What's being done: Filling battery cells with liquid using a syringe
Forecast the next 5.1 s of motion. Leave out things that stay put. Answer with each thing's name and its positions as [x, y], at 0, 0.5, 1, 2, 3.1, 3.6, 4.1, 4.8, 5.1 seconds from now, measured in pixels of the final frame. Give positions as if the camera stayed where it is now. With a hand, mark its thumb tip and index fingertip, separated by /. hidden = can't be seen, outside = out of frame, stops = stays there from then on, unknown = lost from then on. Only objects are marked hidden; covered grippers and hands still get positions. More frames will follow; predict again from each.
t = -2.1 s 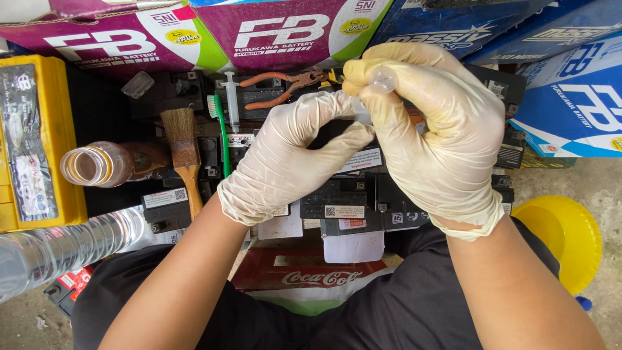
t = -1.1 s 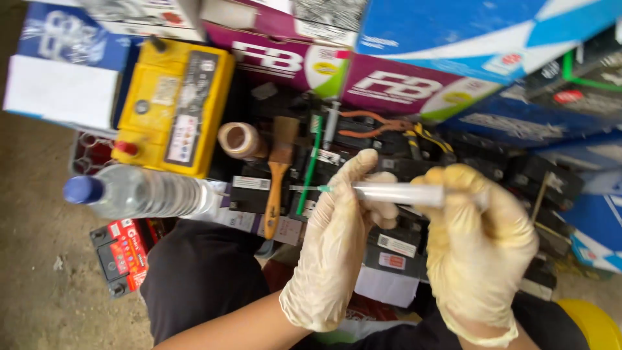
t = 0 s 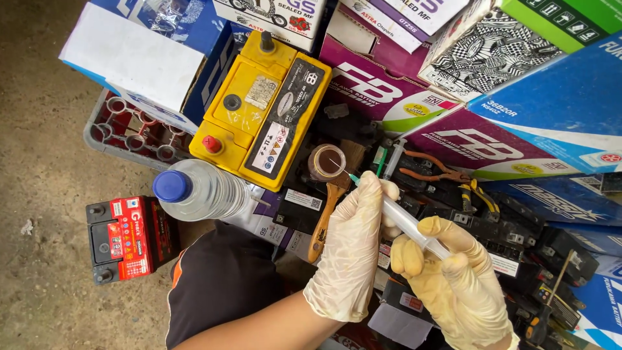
large clear syringe with green-hub needle: [408, 224] [428, 217] outside [588, 249] [571, 248] [570, 244] [577, 244] [583, 244] [574, 246]
left hand: [371, 182]/[398, 203] [390, 176]/[419, 195] [474, 305]/[479, 303] [452, 261]/[462, 258] [543, 266]/[569, 251] [534, 263]/[560, 248] [536, 264]/[555, 250] [549, 263]/[563, 253] [546, 246]/[542, 254]
right hand: [456, 259]/[420, 230] [410, 280]/[460, 203] outside [575, 252]/[606, 231] [575, 253]/[595, 240] [582, 243]/[597, 232] [599, 240]/[609, 234] [592, 238]/[605, 232] [585, 240]/[595, 235]

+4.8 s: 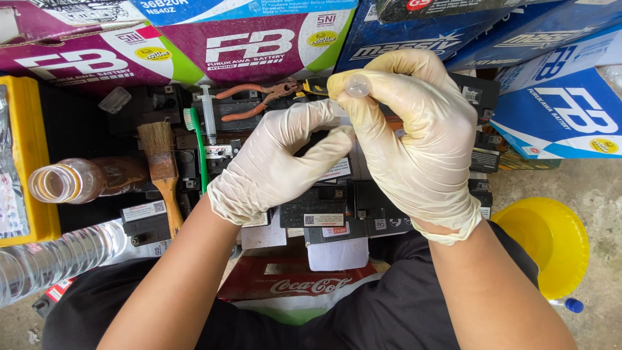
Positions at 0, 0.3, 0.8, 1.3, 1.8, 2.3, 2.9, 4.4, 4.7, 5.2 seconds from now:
large clear syringe with green-hub needle: [351, 102] [349, 109] [354, 118] [352, 116] [354, 113] [360, 103] [353, 108] [360, 96] [362, 94] [379, 88]
left hand: [345, 143]/[357, 121] [334, 124]/[349, 133] [338, 125]/[365, 116] [336, 124]/[363, 121] [347, 114]/[375, 113] [346, 111]/[375, 106] [338, 122]/[367, 95] [356, 120]/[371, 85] [360, 117]/[372, 102] [361, 130]/[378, 112]
right hand: [338, 94]/[342, 78] [334, 100]/[337, 88] [339, 110]/[349, 97] [338, 112]/[344, 91] [337, 105]/[336, 93] [342, 91]/[347, 80] [335, 99]/[334, 88] [345, 91]/[347, 78] [346, 81]/[342, 79] [361, 58]/[362, 46]

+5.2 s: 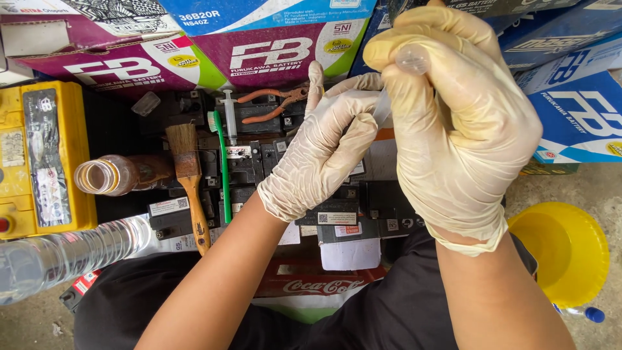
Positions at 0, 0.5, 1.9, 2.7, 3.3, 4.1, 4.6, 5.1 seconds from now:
right hand: [376, 62]/[377, 50] [390, 58]/[387, 47] [382, 66]/[386, 50] [380, 63]/[382, 56] stops

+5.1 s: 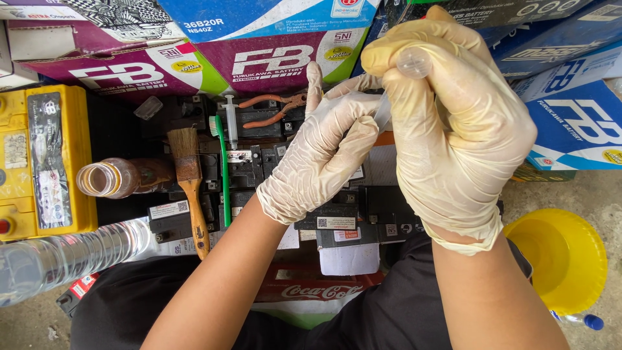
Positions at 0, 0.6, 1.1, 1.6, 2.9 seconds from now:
large clear syringe with green-hub needle: [395, 93] [394, 93] [393, 94] [390, 93] [421, 88]
left hand: [375, 133]/[395, 114] [376, 132]/[394, 113] [374, 130]/[389, 119] [374, 132]/[386, 117] [393, 130]/[414, 107]
right hand: [381, 68]/[383, 58] [378, 67]/[376, 53] [380, 66]/[372, 55] [374, 71]/[372, 58] [421, 59]/[417, 35]

